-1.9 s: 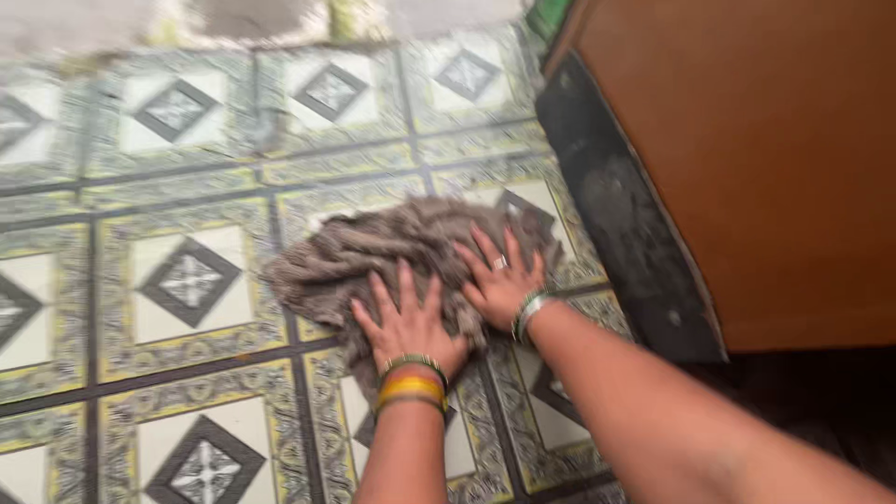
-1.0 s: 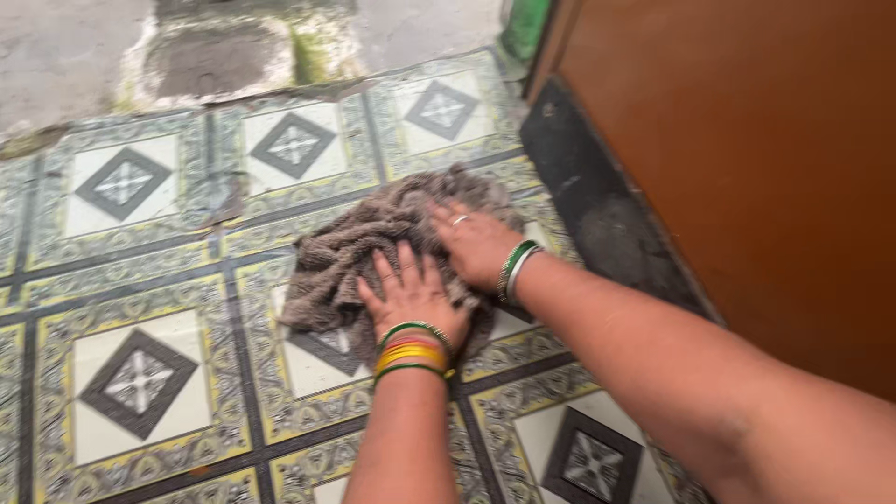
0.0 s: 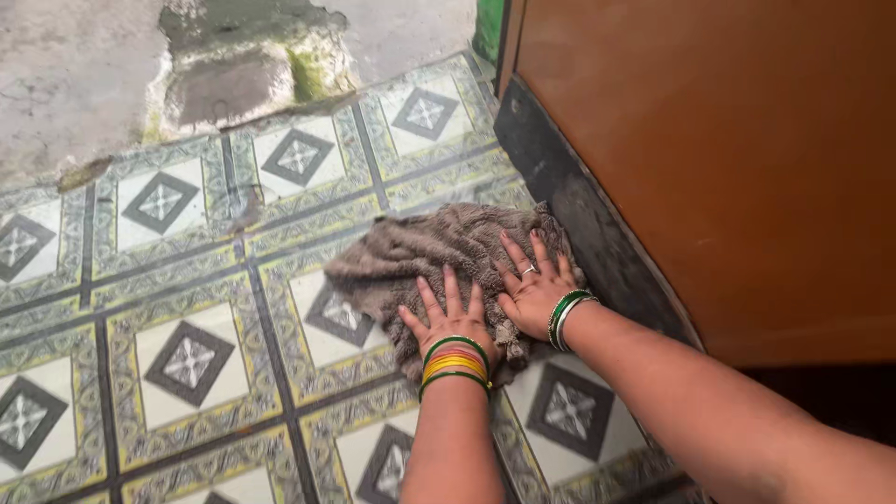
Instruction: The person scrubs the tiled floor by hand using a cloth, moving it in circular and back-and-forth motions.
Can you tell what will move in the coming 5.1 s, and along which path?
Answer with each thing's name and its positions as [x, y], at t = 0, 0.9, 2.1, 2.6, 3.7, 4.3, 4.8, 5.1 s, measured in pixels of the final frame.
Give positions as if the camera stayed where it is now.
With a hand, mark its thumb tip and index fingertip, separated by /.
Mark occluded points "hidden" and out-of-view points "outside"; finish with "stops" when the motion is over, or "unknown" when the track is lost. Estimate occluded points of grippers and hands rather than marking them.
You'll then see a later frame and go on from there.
brown-gray cleaning cloth: [455, 277] [446, 257] [378, 289] [368, 293] [334, 291] [319, 309] [319, 305] [313, 305]
left hand: [489, 337]/[476, 280] [502, 325]/[461, 258] [417, 360]/[365, 301] [404, 365]/[353, 306] [369, 349]/[310, 302] [361, 378]/[307, 326] [359, 364]/[302, 319] [357, 367]/[294, 320]
right hand: [499, 300]/[498, 262] [488, 274]/[484, 243] [395, 312]/[386, 277] [387, 318]/[383, 283] [343, 310]/[335, 279] [340, 332]/[332, 301] [333, 323]/[324, 297] [328, 328]/[321, 297]

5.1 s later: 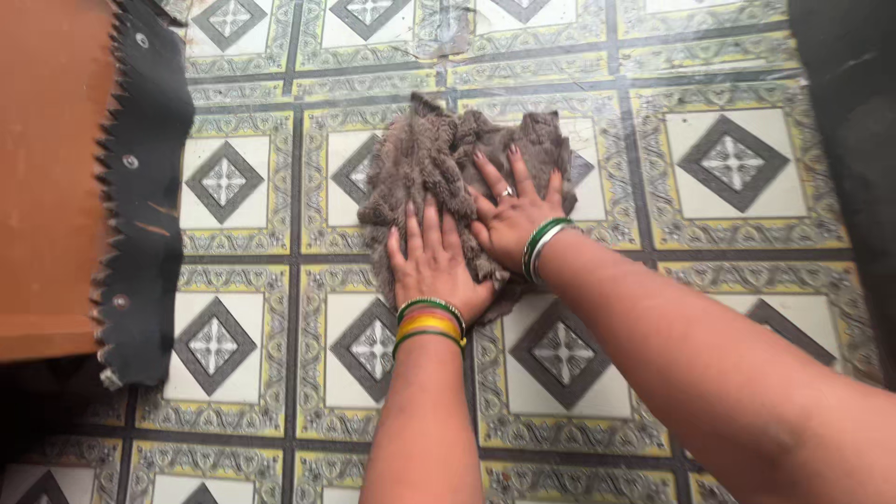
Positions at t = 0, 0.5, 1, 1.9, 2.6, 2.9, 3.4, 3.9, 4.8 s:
brown-gray cleaning cloth: [463, 196] [462, 288] [443, 192] [436, 281] [406, 199] [407, 206] [410, 277] [404, 225] [416, 286]
left hand: [496, 280]/[440, 207] [509, 380]/[450, 295] [477, 272]/[420, 202] [485, 369]/[423, 292] [451, 274]/[389, 209] [445, 283]/[385, 217] [471, 368]/[414, 287] [449, 287]/[395, 221] [493, 407]/[419, 294]
right hand: [475, 228]/[470, 187] [489, 316]/[481, 271] [453, 215]/[443, 182] [459, 308]/[451, 267] [419, 218]/[411, 187] [424, 233]/[417, 195] [432, 344]/[440, 260] [409, 261]/[408, 195] [468, 363]/[455, 265]

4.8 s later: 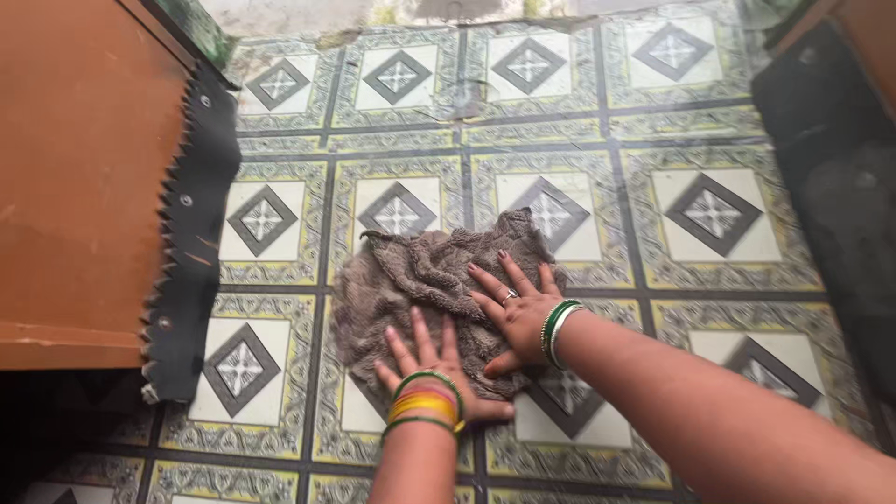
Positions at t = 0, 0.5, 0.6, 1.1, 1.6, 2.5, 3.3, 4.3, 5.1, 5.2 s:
brown-gray cleaning cloth: [444, 308] [430, 232] [429, 232] [454, 300] [447, 260] [459, 301] [429, 234] [457, 304] [430, 224] [425, 219]
left hand: [513, 418]/[446, 317] [498, 292]/[427, 235] [495, 292]/[426, 235] [531, 408]/[459, 320] [501, 320]/[447, 265] [514, 364]/[455, 307] [467, 287]/[415, 241] [519, 378]/[456, 304] [452, 285]/[418, 228] [449, 277]/[416, 216]
right hand: [490, 377]/[477, 292] [453, 278]/[452, 216] [449, 277]/[451, 215] [518, 387]/[490, 297] [477, 305]/[476, 252] [483, 352]/[486, 292] [435, 271]/[446, 228] [483, 355]/[493, 298] [428, 262]/[451, 228] [424, 252]/[447, 221]

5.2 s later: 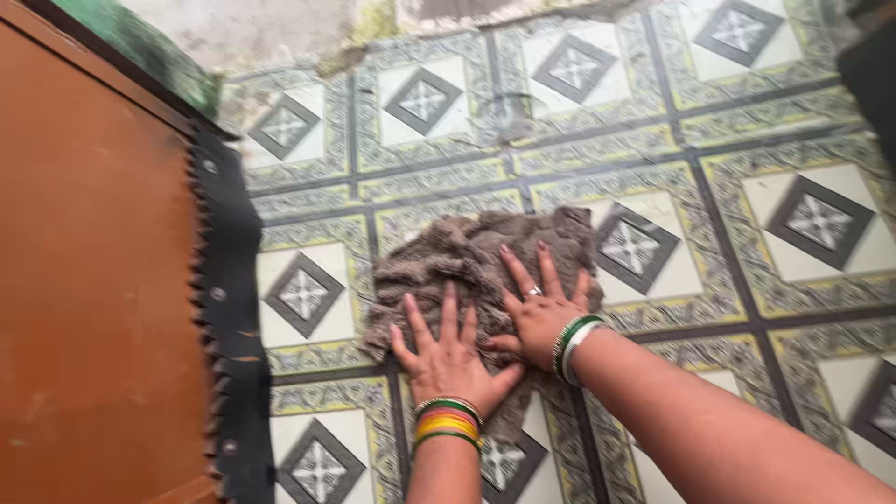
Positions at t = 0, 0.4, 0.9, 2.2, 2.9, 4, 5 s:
brown-gray cleaning cloth: [483, 301] [463, 267] [435, 243] [387, 374] outside [315, 437] [427, 484]
left hand: [526, 376]/[472, 300] [506, 331]/[442, 273] [472, 298]/[400, 256] [441, 409]/[354, 398] outside [362, 485]/[275, 466] outside/[379, 495]
right hand: [490, 345]/[505, 294] [463, 310]/[478, 265] [431, 277]/[434, 230] [391, 422]/[378, 359] outside/[421, 498] [314, 488]/[294, 425] outside/[422, 445]

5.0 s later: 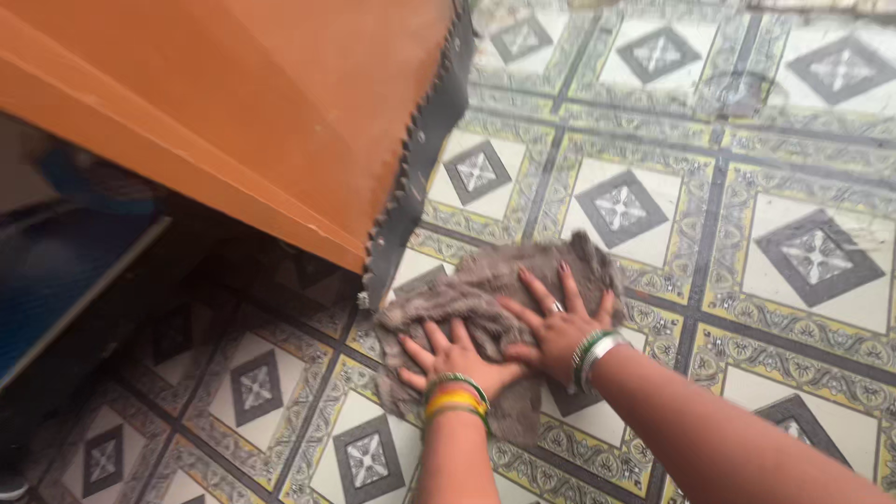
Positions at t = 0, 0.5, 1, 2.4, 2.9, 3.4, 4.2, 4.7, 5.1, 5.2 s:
brown-gray cleaning cloth: [493, 325] [483, 282] [502, 346] [518, 351] [533, 347] [517, 278] [549, 387] [537, 280] [541, 283] [541, 295]
left hand: [526, 371]/[453, 315] [522, 326]/[447, 271] [537, 413]/[465, 338] [564, 439]/[494, 341] [585, 449]/[504, 329] [568, 349]/[490, 262] [604, 495]/[526, 374] [592, 359]/[516, 260] [589, 358]/[515, 264] [592, 380]/[518, 278]
right hand: [504, 355]/[502, 299] [483, 305]/[481, 254] [520, 394]/[516, 339] [541, 404]/[533, 335] [548, 407]/[548, 336] [531, 320]/[522, 253] [568, 459]/[566, 369] [560, 331]/[544, 252] [549, 328]/[550, 263] [548, 343]/[552, 277]

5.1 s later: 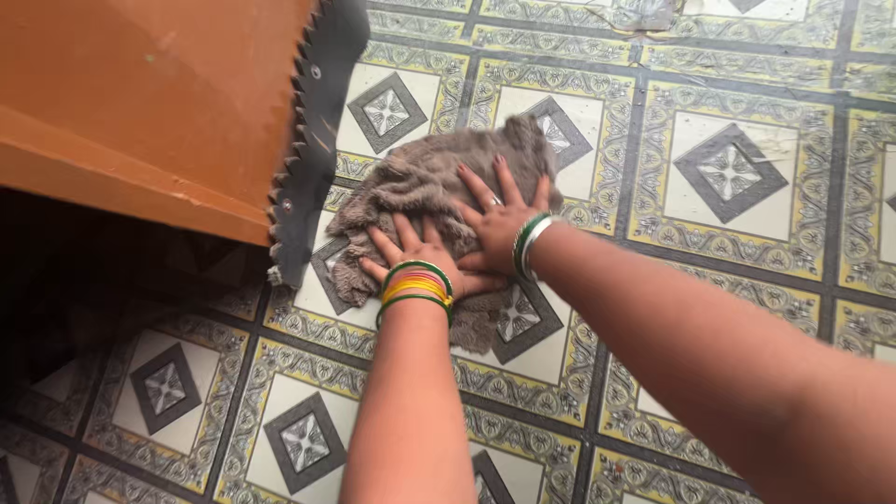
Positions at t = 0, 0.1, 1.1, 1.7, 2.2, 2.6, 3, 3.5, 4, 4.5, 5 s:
brown-gray cleaning cloth: [448, 224] [448, 237] [443, 221] [452, 265] [439, 281] [416, 214] [407, 211] [408, 319] [371, 319] [343, 339] [303, 377]
left hand: [502, 294]/[419, 208] [506, 315]/[422, 222] [505, 294]/[418, 208] [501, 353]/[418, 261] [498, 366]/[408, 266] [473, 283]/[384, 206] [454, 280]/[368, 203] [477, 416]/[384, 325] [431, 401]/[343, 307] [401, 406]/[311, 326] [377, 442]/[274, 371]
right hand: [461, 271]/[456, 203] [461, 286]/[459, 217] [463, 269]/[448, 192] [466, 326]/[461, 254] [456, 337]/[445, 256] [432, 264]/[418, 190] [410, 258]/[403, 191] [432, 395]/[401, 305] [397, 378]/[368, 292] [362, 394]/[335, 316] [346, 433]/[288, 347]

